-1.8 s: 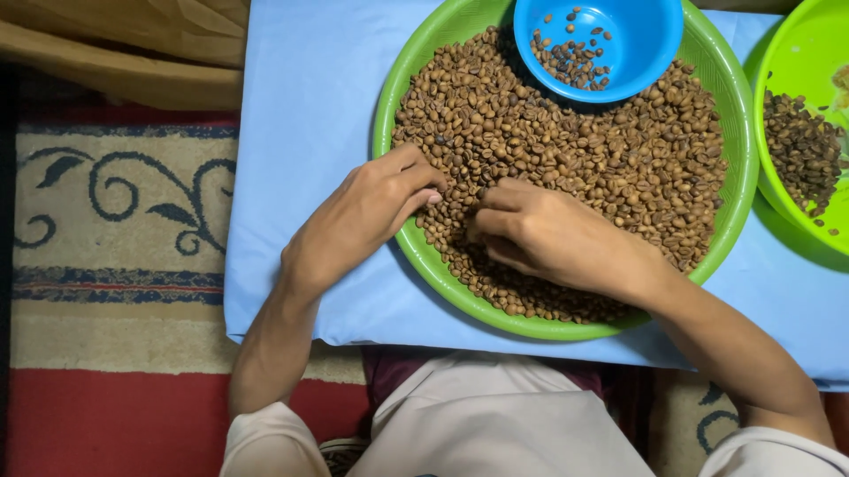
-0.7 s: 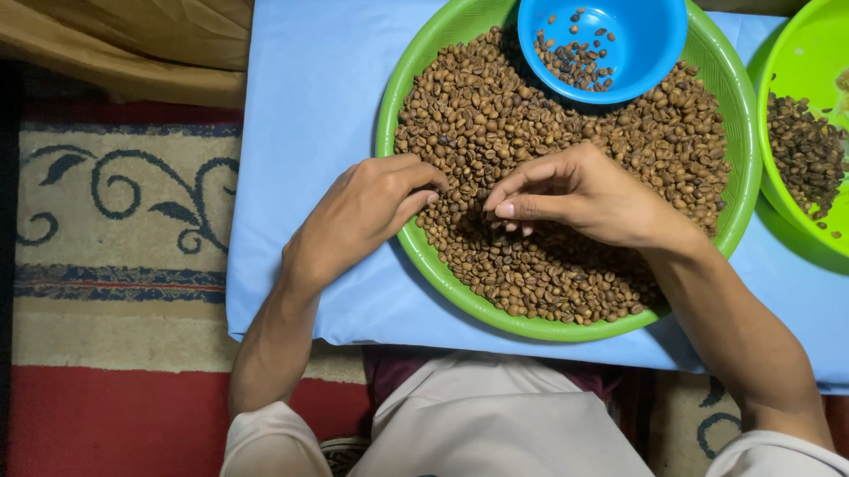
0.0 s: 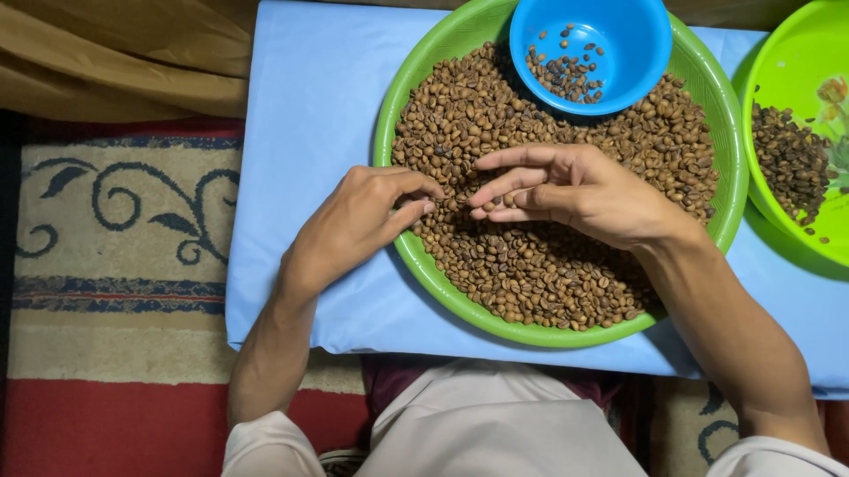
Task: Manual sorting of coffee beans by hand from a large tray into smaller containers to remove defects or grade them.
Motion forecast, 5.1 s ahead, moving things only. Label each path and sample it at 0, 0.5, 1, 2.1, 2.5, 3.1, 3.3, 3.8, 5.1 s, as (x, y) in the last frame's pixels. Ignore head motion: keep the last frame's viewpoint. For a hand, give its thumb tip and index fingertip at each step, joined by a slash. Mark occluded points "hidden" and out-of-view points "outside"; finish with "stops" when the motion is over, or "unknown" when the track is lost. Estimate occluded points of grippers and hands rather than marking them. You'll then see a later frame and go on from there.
left hand: (424, 204)/(438, 196) (421, 203)/(429, 191) (400, 196)/(405, 194) (432, 217)/(445, 200) (443, 220)/(450, 205) (471, 196)/(476, 181) (485, 195)/(493, 182) (555, 264)/(574, 236) (520, 259)/(519, 251)
right hand: (523, 198)/(479, 164) (512, 207)/(478, 192) (438, 212)/(434, 206) (485, 217)/(472, 199) (483, 215)/(473, 198) (612, 80)/(611, 29) (634, 111)/(626, 94) (630, 241)/(614, 212) (562, 299)/(555, 285)

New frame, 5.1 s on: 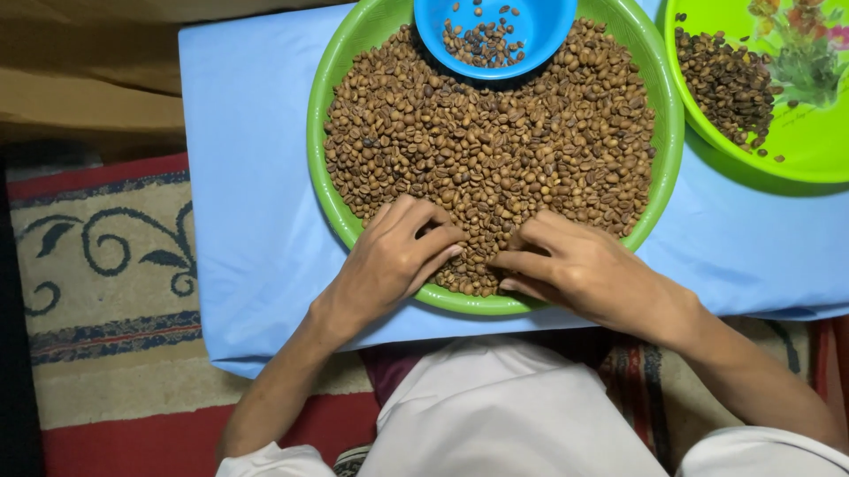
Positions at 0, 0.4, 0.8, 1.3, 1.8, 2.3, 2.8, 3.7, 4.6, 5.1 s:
left hand: (459, 247)/(462, 238) (436, 240)/(447, 232) (426, 236)/(439, 227) (440, 254)/(440, 224) (419, 232)/(431, 222) (399, 214)/(419, 195) (398, 214)/(419, 195) (422, 237)/(438, 223) (439, 263)/(441, 256) (440, 252)/(447, 246)
right hand: (511, 279)/(503, 265) (498, 251)/(491, 242) (461, 277)/(444, 276) (494, 221)/(480, 207) (512, 208)/(480, 163) (509, 210)/(478, 158) (495, 211)/(469, 167) (519, 206)/(499, 186) (559, 256)/(541, 220) (544, 257)/(525, 224)

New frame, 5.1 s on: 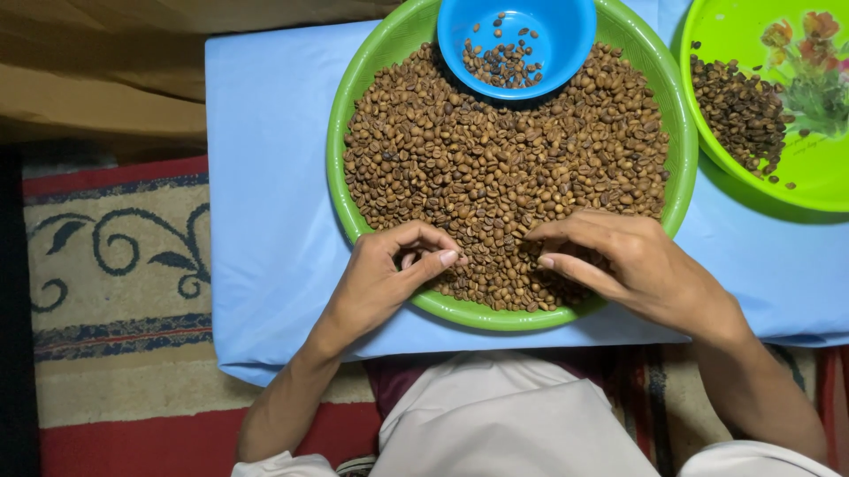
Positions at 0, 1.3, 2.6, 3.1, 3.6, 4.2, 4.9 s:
left hand: (450, 262)/(456, 256) (451, 257)/(452, 227) (404, 205)/(427, 183) (411, 208)/(426, 184) (427, 218)/(438, 201) (436, 215)/(442, 208) (427, 214)/(441, 206)
right hand: (552, 269)/(534, 237) (553, 248)/(534, 204) (528, 182)/(496, 139) (528, 193)/(498, 134) (516, 211)/(505, 179) (467, 214)/(461, 205) (488, 208)/(487, 194)

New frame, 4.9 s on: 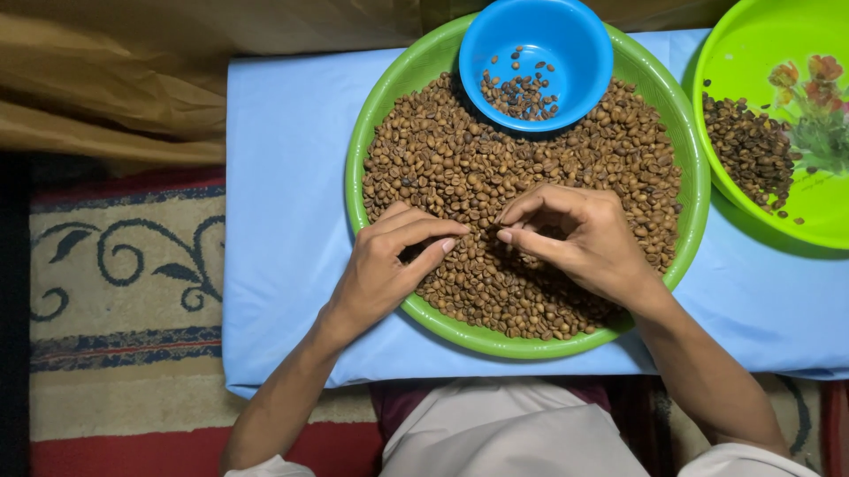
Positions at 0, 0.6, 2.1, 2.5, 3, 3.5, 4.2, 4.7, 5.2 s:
left hand: (449, 242)/(463, 234) (461, 257)/(471, 242) (461, 243)/(468, 237) (478, 270)/(492, 250) (503, 292)/(522, 275) (507, 299)/(525, 265) (508, 290)/(513, 286) (487, 284)/(492, 241) (479, 252)/(492, 239)
right hand: (509, 237)/(508, 224) (503, 250)/(498, 240) (519, 226)/(498, 234) (577, 258)/(567, 232) (550, 298)/(538, 281) (634, 333)/(618, 284) (532, 284)/(518, 267) (591, 261)/(589, 238) (543, 245)/(537, 230)

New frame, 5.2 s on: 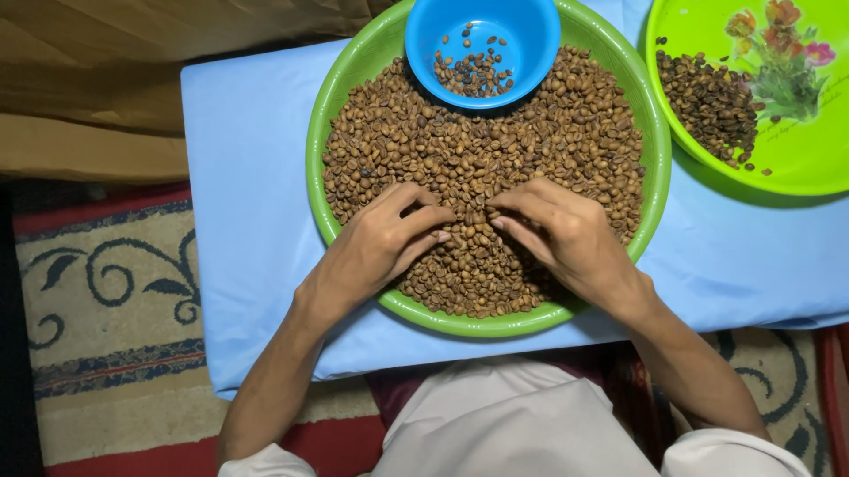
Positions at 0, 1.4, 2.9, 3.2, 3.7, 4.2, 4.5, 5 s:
left hand: (441, 233)/(453, 219) (419, 215)/(434, 203) (423, 219)/(436, 207) (426, 223)/(436, 214) (425, 214)/(432, 210) (430, 224)/(435, 184) (433, 232)/(437, 192) (430, 218)/(440, 204)
right hand: (501, 220)/(495, 206) (508, 202)/(473, 182) (500, 215)/(490, 198) (504, 207)/(498, 196) (501, 207)/(497, 197) (503, 211)/(492, 182) (502, 215)/(492, 184) (496, 202)/(486, 183)

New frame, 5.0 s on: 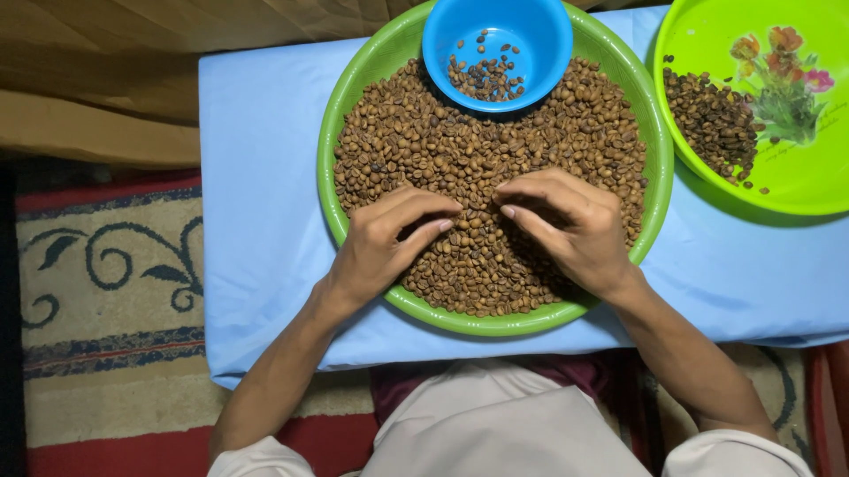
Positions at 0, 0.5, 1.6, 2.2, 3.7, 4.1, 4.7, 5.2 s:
left hand: (445, 222)/(456, 209) (473, 278)/(479, 265) (464, 242)/(466, 229) (469, 236)/(468, 230) (467, 201)/(471, 185) (473, 239)/(478, 203) (451, 256)/(460, 231) (441, 248)/(451, 240)
right hand: (510, 210)/(502, 190) (514, 219)/(506, 206) (501, 241)/(502, 209) (515, 210)/(503, 230) (529, 191)/(533, 180) (537, 174)/(533, 162) (499, 264)/(489, 251) (482, 255)/(467, 243)

